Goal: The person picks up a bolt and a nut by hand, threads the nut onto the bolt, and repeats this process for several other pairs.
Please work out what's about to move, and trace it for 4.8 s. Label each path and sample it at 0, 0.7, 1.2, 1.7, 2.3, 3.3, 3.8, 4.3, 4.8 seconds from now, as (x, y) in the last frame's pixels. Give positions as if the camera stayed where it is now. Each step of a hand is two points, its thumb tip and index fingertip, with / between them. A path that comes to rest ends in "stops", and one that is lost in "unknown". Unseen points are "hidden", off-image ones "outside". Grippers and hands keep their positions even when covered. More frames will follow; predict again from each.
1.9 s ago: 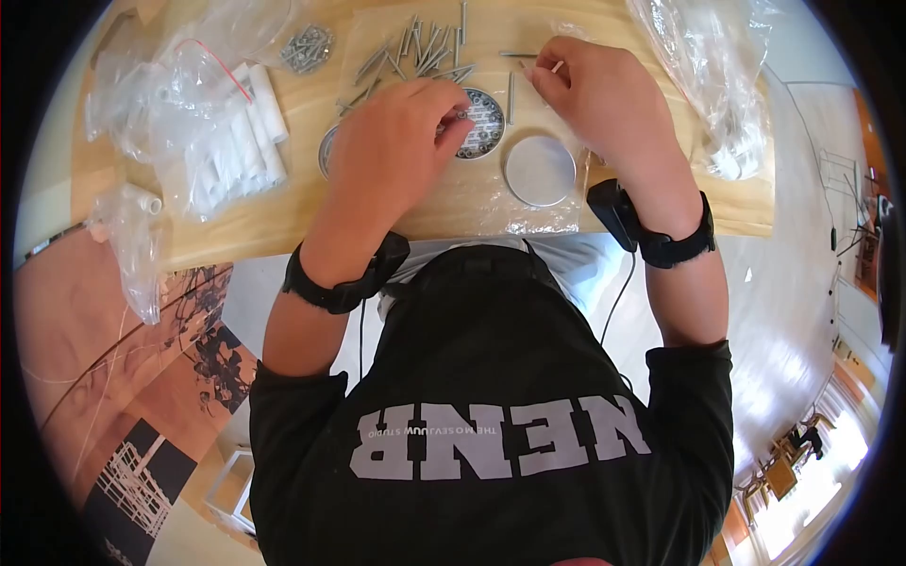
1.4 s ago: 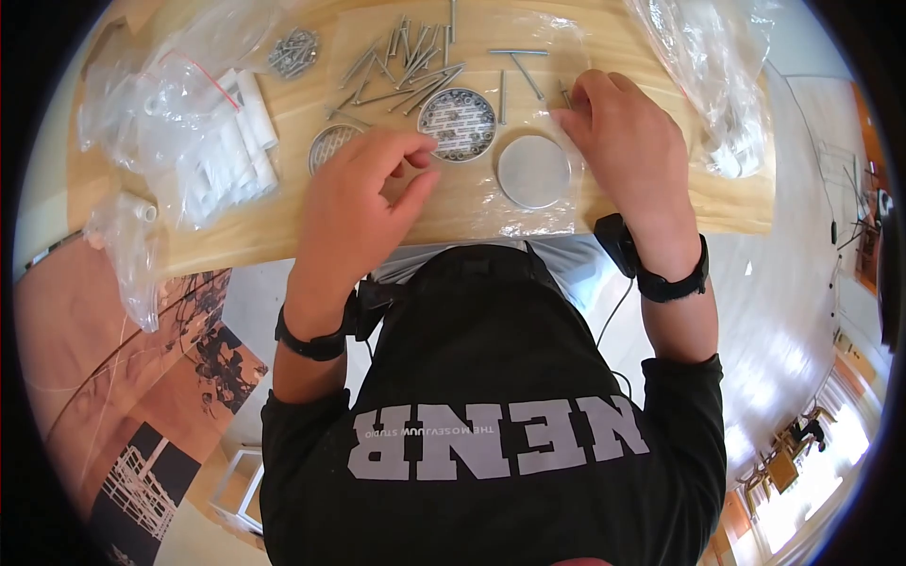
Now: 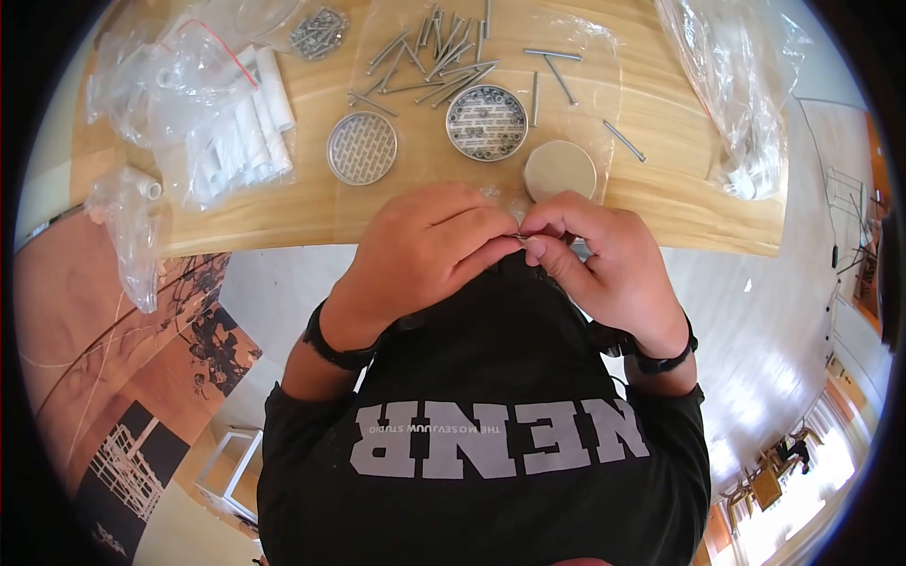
long silver bolt: (524, 238) (516, 236) (525, 267) (519, 283) (520, 290) (530, 288) (536, 287) (518, 288) (529, 279)
small silver nut: (518, 236) (503, 234) (520, 266) (510, 281) hidden hidden hidden hidden hidden
left hand: (502, 245)/(502, 229) (502, 243)/(497, 223) (516, 280)/(518, 259) (510, 290)/(508, 270) (513, 305)/(515, 286) (506, 297)/(506, 277) (511, 302)/(512, 284) (505, 294)/(501, 278) (506, 285)/(500, 271)
right hand: (527, 250)/(531, 234) (530, 250)/(526, 237) (532, 276)/(536, 269) (528, 285)/(527, 270) (526, 296)/(538, 283) (520, 308)/(530, 286) (523, 299)/(536, 282) (526, 302)/(523, 286) (517, 296)/(528, 278)

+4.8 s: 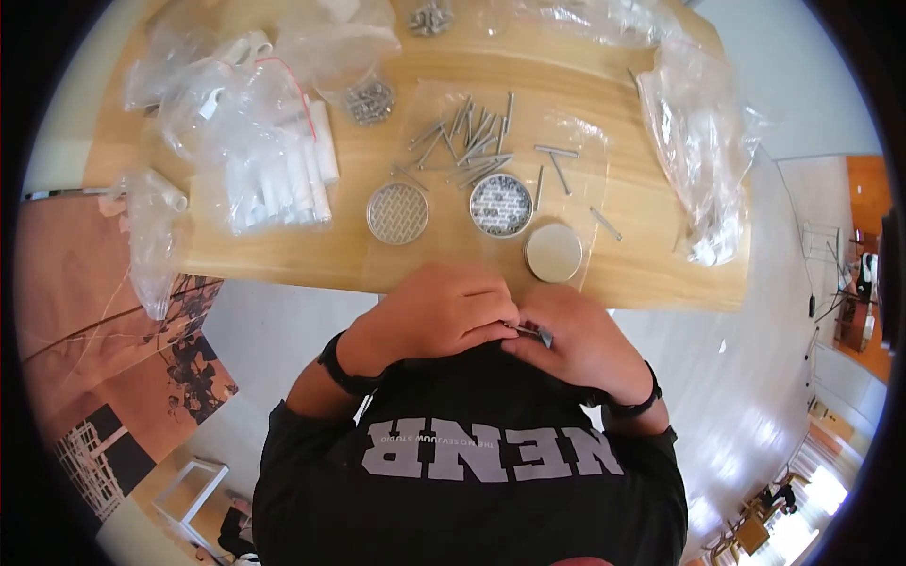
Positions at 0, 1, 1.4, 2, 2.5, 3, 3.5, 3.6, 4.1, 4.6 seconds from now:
long silver bolt: (527, 330) (513, 331) (515, 337) (514, 343) (512, 341) (516, 344) (504, 340) (505, 341) (511, 339) (508, 322)
left hand: (508, 334)/(504, 323) (502, 339)/(496, 328) (501, 344)/(497, 331) (501, 347)/(496, 333) (498, 346)/(494, 334) (497, 351)/(494, 338) (492, 347)/(488, 335) (491, 349)/(488, 335) (496, 348)/(491, 335) (499, 330)/(488, 317)
right hand: (515, 344)/(526, 329) (516, 345)/(514, 334) (514, 351)/(521, 333) (517, 354)/(512, 337) (516, 357)/(507, 339) (511, 360)/(517, 340) (516, 349)/(505, 336) (513, 352)/(503, 341) (516, 349)/(525, 336) (516, 336)/(530, 322)

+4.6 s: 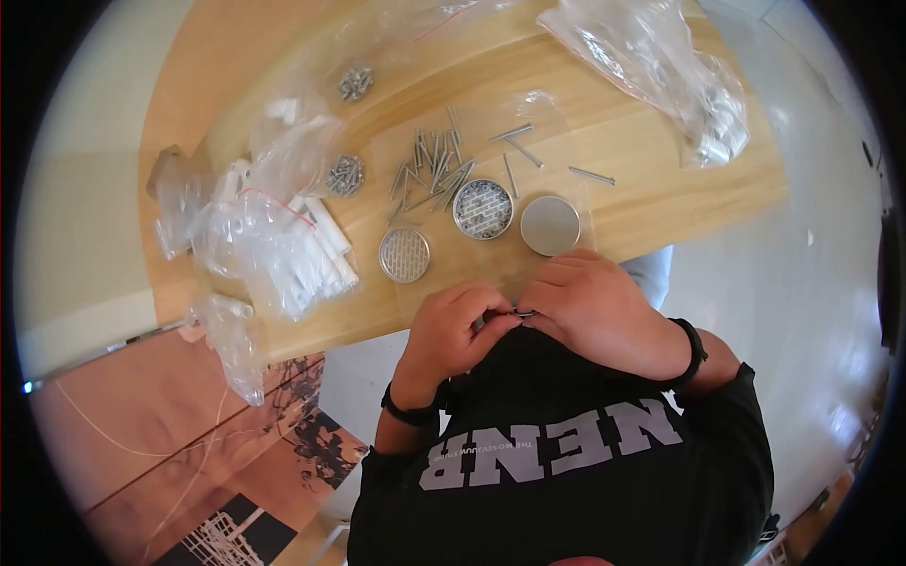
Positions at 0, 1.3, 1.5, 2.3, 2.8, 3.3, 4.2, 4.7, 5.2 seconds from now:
long silver bolt: (521, 313) (559, 285) (503, 261) (427, 116) (426, 137) (418, 140) (427, 144) stops
small silver nut: (512, 311) hidden hidden hidden hidden (428, 135) hidden hidden hidden
left hand: (518, 323)/(503, 314) (562, 289)/(545, 287) (513, 258)/(498, 262) (439, 117)/(427, 113) (442, 142)/(429, 139) (438, 143)/(423, 136) (438, 149)/(427, 143) (437, 156)/(429, 149) (430, 152)/(420, 146)
right hand: (532, 323)/(536, 306) (585, 275)/(576, 259) (542, 248)/(529, 234) (474, 78)/(485, 90) (491, 104)/(489, 101) (474, 112)/(465, 112) (468, 137)/(473, 121) (465, 128)/(475, 126) (464, 124)/(479, 128)

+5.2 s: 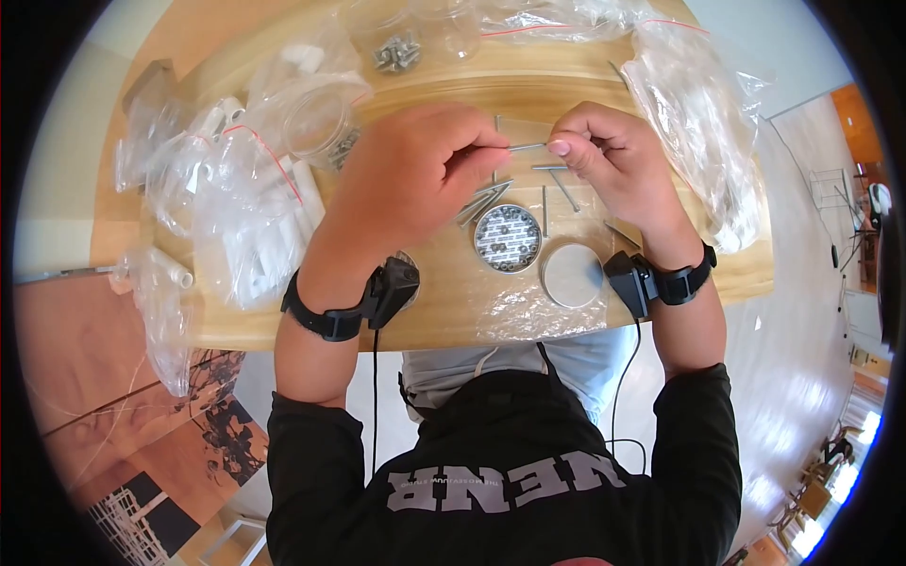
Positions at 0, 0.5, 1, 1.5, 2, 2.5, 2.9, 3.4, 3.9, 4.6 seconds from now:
long silver bolt: (528, 146) (536, 138) (566, 151) (651, 113) (606, 127) (599, 142) (580, 154) (562, 183) stops
small silver nut: hidden hidden hidden (456, 117) (450, 120) (445, 120) (445, 119) (460, 151) hidden hidden
left hand: (498, 159)/(490, 148) (494, 148)/(491, 136) (482, 142)/(471, 130) (451, 127)/(440, 115) (444, 127)/(433, 115) (444, 130)/(433, 114) (442, 130)/(432, 115) (452, 158)/(446, 144) (442, 183)/(436, 173) (430, 183)/(424, 167)
right hand: (543, 143)/(550, 153) (556, 134)/(560, 135) (578, 144)/(587, 148) (656, 102)/(659, 115) (604, 110)/(610, 121) (603, 129)/(607, 134) (590, 134)/(590, 137) (574, 168)/(572, 160) (629, 103)/(633, 97) (628, 85)/(636, 88)

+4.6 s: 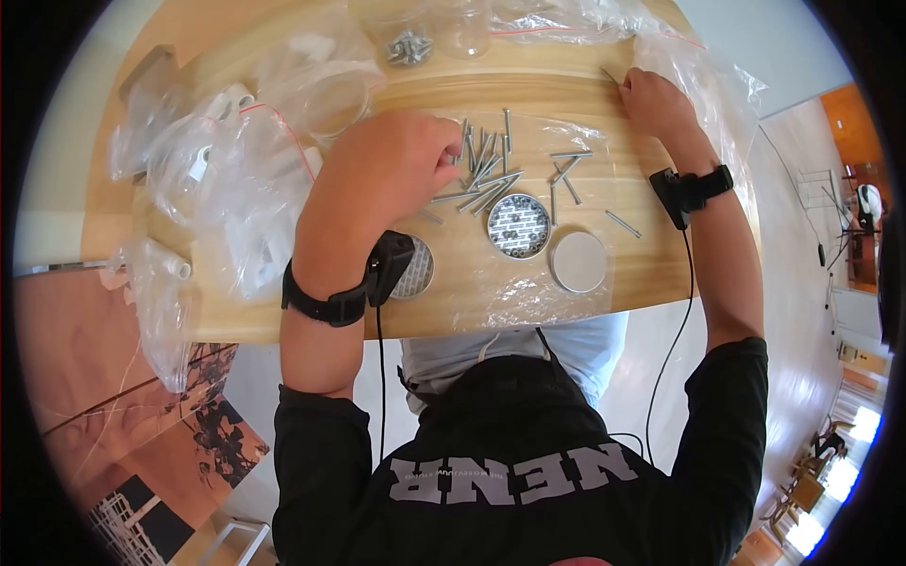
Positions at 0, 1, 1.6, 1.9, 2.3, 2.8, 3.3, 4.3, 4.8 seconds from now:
long silver bolt: (614, 79) (654, 147) (664, 203) (667, 222) (673, 245) hidden hidden (557, 270) (568, 282)
left hand: (447, 170)/(442, 155) (432, 195)/(440, 186) (426, 193)/(429, 183) (433, 192)/(432, 184) (477, 211)/(480, 199) (551, 278)/(556, 250) (558, 321)/(553, 313) (544, 293)/(537, 284) (549, 295)/(549, 279)
right hand: (627, 87)/(634, 89) (662, 149)/(656, 142) (675, 210)/(669, 206) (679, 233)/(675, 226) (683, 254)/(680, 250) (655, 291)/(651, 282) (597, 317)/(589, 306) (562, 276)/(561, 264) (571, 282)/(574, 276)

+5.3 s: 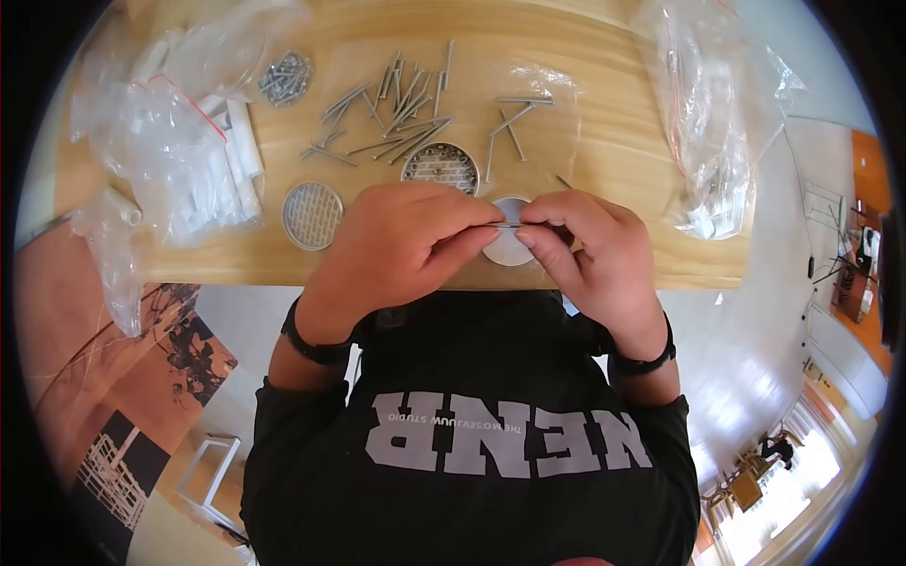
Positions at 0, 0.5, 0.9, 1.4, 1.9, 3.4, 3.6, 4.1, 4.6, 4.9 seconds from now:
long silver bolt: (507, 225) (450, 247) (462, 251) (480, 237) (475, 232) (475, 236) (464, 246) (471, 252) (476, 246) (478, 244)
left hand: (479, 239)/(485, 221) (420, 255)/(415, 244) (437, 253)/(437, 243) (451, 246)/(451, 235) (452, 244)/(449, 234) (455, 242)/(442, 233) (452, 258)/(446, 241) (449, 253)/(438, 241) (455, 251)/(445, 240) (460, 260)/(444, 241)
right hand: (518, 236)/(528, 219) (465, 246)/(480, 258) (475, 258)/(485, 255) (491, 248)/(496, 231) (490, 242)/(493, 233) (490, 248)/(505, 233) (490, 253)/(504, 238) stops

